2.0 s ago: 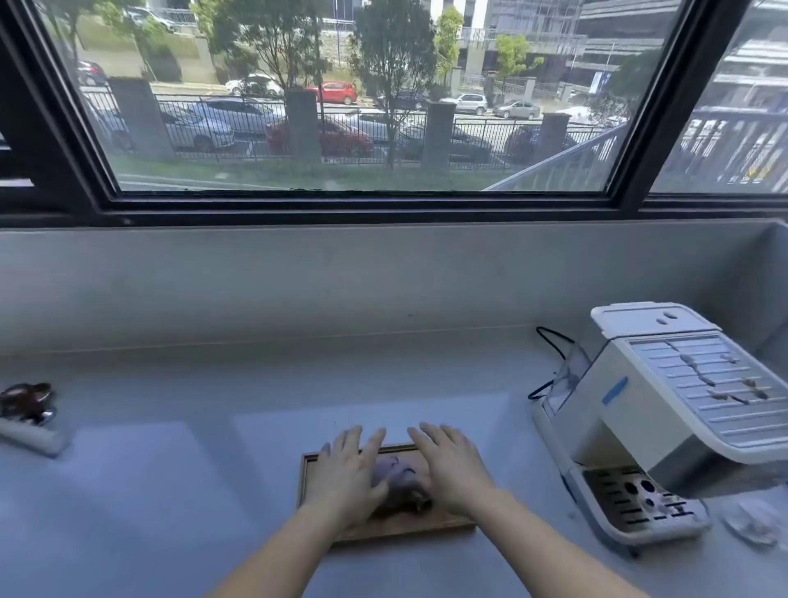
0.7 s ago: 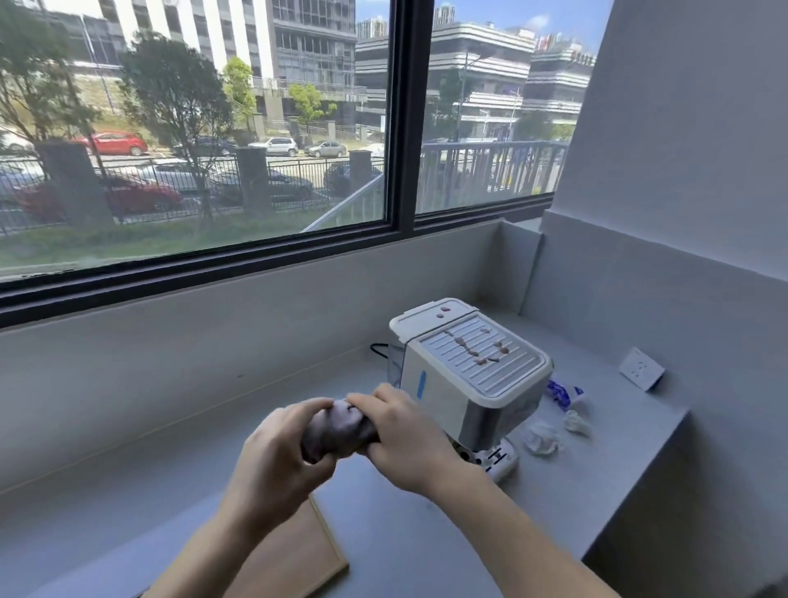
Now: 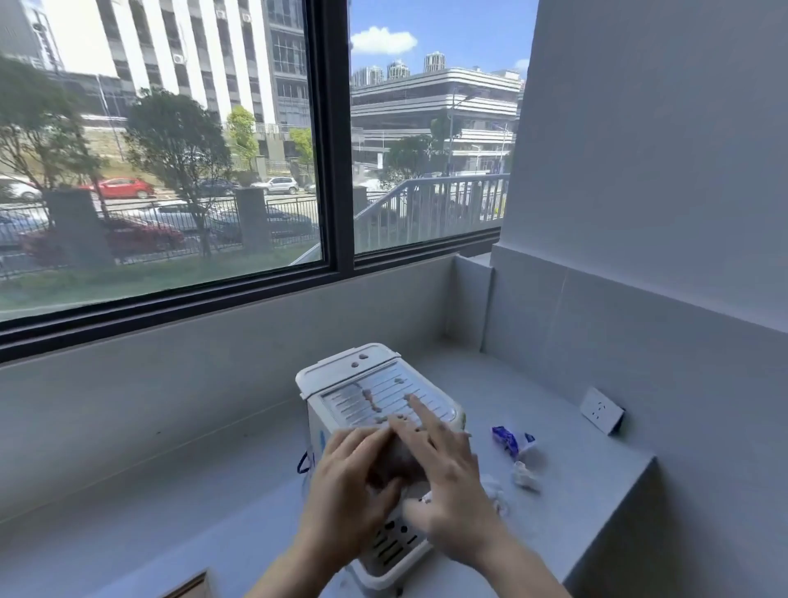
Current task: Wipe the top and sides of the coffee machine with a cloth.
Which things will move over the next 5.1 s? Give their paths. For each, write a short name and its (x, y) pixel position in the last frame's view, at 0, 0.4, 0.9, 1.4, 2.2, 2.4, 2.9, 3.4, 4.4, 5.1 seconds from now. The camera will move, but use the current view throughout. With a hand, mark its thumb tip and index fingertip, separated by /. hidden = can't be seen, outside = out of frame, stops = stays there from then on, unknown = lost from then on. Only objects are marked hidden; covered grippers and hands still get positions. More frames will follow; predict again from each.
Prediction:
gray-purple cloth: (396, 459) (468, 443) (465, 432) (461, 418) (416, 396) (422, 409) (411, 406) (420, 405) (393, 397) (398, 390)
left hand: (395, 486)/(398, 429) (416, 458)/(414, 443) (411, 457)/(414, 443) (407, 453)/(413, 446) (404, 447)/(404, 454) (404, 445)/(403, 452) (403, 443)/(401, 453) (404, 445)/(399, 457) (391, 436)/(341, 394) (397, 442)/(338, 393)
right hand: (402, 494)/(389, 418) (460, 448)/(474, 424) (460, 435)/(459, 414) (452, 410)/(450, 392) (404, 388)/(402, 384) (419, 405)/(410, 396) (402, 395)/(397, 387) (395, 416)/(386, 401) (385, 405)/(371, 387) (392, 394)/(383, 377)

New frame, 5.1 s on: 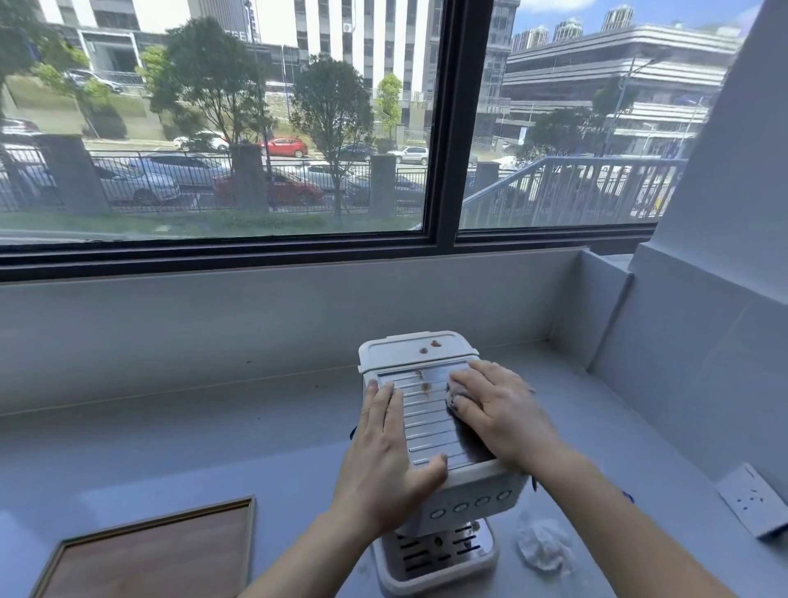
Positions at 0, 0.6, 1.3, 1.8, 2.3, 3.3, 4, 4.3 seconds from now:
gray-purple cloth: (461, 395) (471, 401) (432, 408) (443, 418) (432, 385) (449, 359) (461, 336) (466, 338)
left hand: (441, 455)/(393, 377) (444, 454)/(389, 373) (443, 456)/(399, 371) (439, 414)/(437, 392) (430, 386)/(424, 370) (444, 365)/(437, 357) (462, 340)/(460, 321) (469, 328)/(459, 333)
right hand: (453, 396)/(449, 374) (432, 401)/(431, 366) (434, 405)/(433, 353) (468, 421)/(499, 379) (473, 410)/(481, 385) (476, 411)/(478, 392) (477, 412)/(476, 397) (473, 413)/(476, 389)

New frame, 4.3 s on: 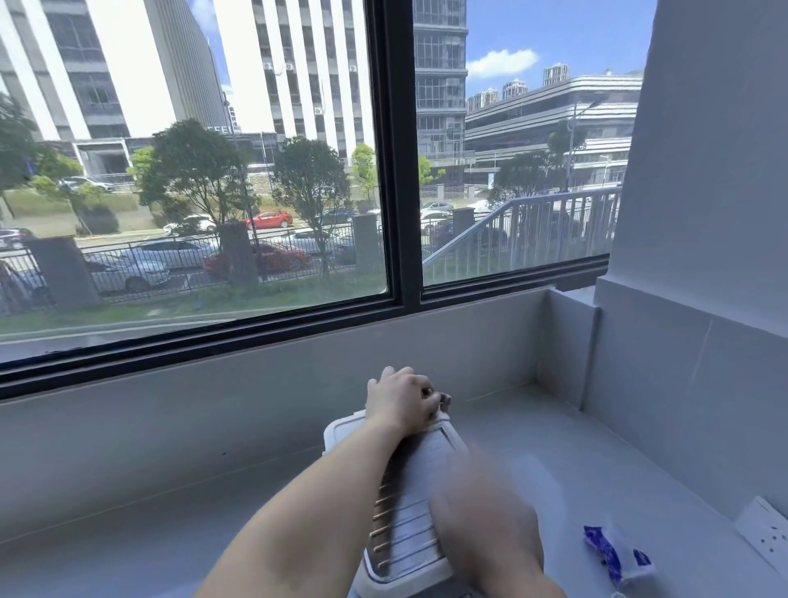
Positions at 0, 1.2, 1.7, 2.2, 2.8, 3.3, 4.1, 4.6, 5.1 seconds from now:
gray-purple cloth: (436, 402) (437, 408) (369, 414) (396, 532) (437, 484) (449, 490) (516, 550) outside outside
left hand: (437, 392)/(429, 397) (422, 415)/(423, 421) (360, 422)/(363, 424) (385, 578)/(396, 555) (418, 441)/(457, 444) (354, 502)/(371, 470) (350, 497)/(368, 469) (353, 495)/(370, 471) (352, 521)/(356, 488)
right hand: (444, 492)/(447, 461) (439, 489)/(444, 457) (442, 490)/(448, 465) (459, 476)/(449, 451) (411, 551)/(416, 451) (452, 499)/(439, 478) (508, 504)/(500, 513) (470, 594)/(505, 577) outside

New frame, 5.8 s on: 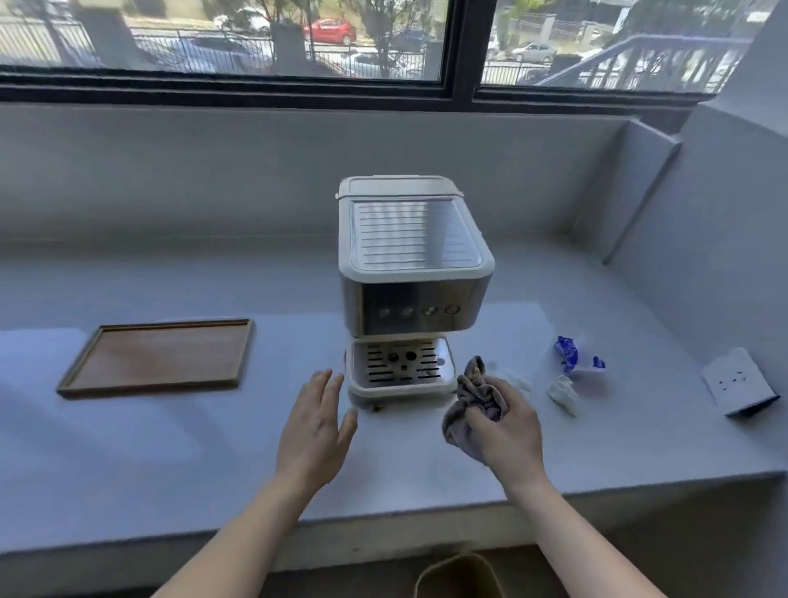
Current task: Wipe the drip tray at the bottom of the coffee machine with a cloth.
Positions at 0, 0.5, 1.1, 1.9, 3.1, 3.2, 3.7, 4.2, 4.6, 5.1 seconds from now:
gray-purple cloth: (472, 411) (467, 371) (440, 380) (436, 377) (422, 375) (426, 381) (422, 380) (432, 384) (456, 361) (413, 380)
left hand: (351, 408)/(336, 375) (372, 424)/(360, 382) (375, 429)/(355, 379) (376, 427)/(354, 382) stops
right hand: (472, 413)/(468, 385) (457, 380)/(463, 355) (436, 387)/(436, 367) (437, 365)/(431, 360) (414, 391)/(410, 370) (421, 375)/(414, 364) (410, 355)/(402, 352) (431, 370)/(417, 361) (459, 321)/(461, 325) (414, 403)/(408, 382)

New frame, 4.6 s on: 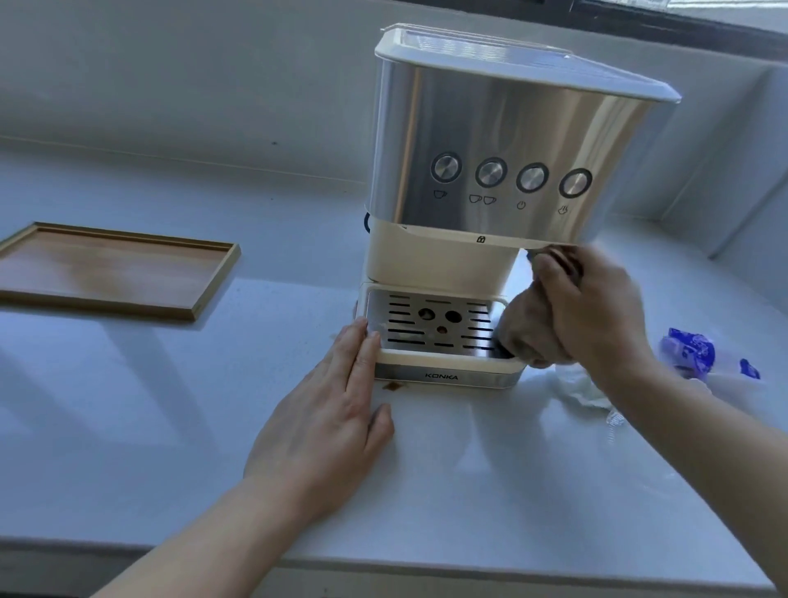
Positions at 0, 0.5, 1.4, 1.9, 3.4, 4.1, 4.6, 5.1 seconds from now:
gray-purple cloth: (533, 318) (459, 339) (439, 335) (426, 322) (346, 379) (484, 456) (542, 388) (520, 421)
left hand: (387, 397)/(372, 319) (387, 396)/(372, 319) (389, 401)/(370, 314) (437, 345)/(431, 338) (350, 390)/(352, 387) (402, 390)/(409, 357) (386, 386)/(393, 336) (378, 388)/(394, 335)
right hand: (544, 259)/(544, 267) (457, 377)/(448, 345) (443, 342)/(449, 284) (500, 403)/(500, 308) (495, 389)/(499, 318) (513, 386)/(505, 345) (527, 414)/(535, 380) (490, 455)/(486, 430)

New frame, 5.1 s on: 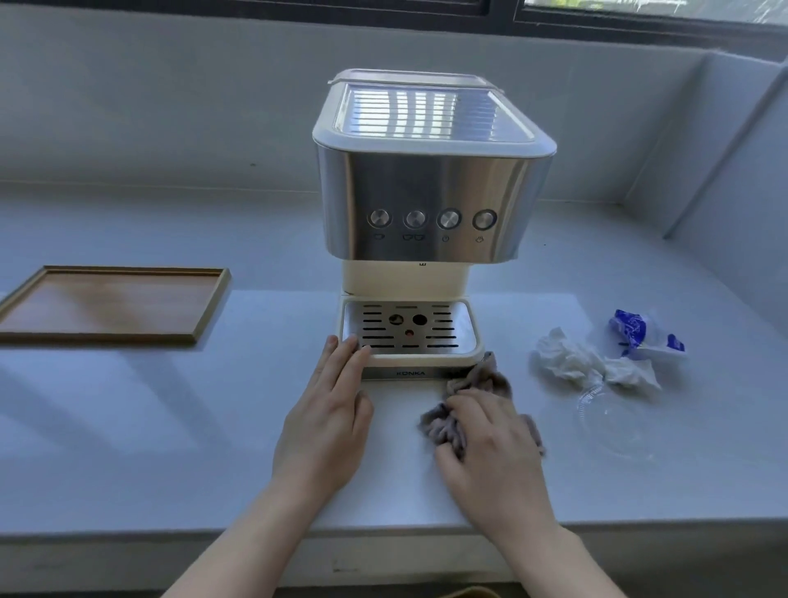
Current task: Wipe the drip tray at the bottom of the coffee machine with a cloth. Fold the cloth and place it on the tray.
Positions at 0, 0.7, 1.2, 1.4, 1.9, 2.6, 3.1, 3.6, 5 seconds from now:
gray-purple cloth: (474, 407) (366, 457) (373, 466) (346, 463) (116, 472) outside outside outside outside
left hand: (355, 389)/(367, 343) (378, 490)/(362, 394) (346, 486)/(346, 469) (313, 475)/(313, 459) (116, 491)/(137, 445) outside outside outside (255, 416)/(281, 355)
right hand: (450, 437)/(448, 416) (384, 514)/(389, 392) (398, 476)/(413, 467) (406, 473)/(399, 467) (251, 458)/(244, 441) (21, 393)/(20, 378) (4, 410)/(2, 395) (27, 420)/(58, 396) (294, 418)/(337, 365)

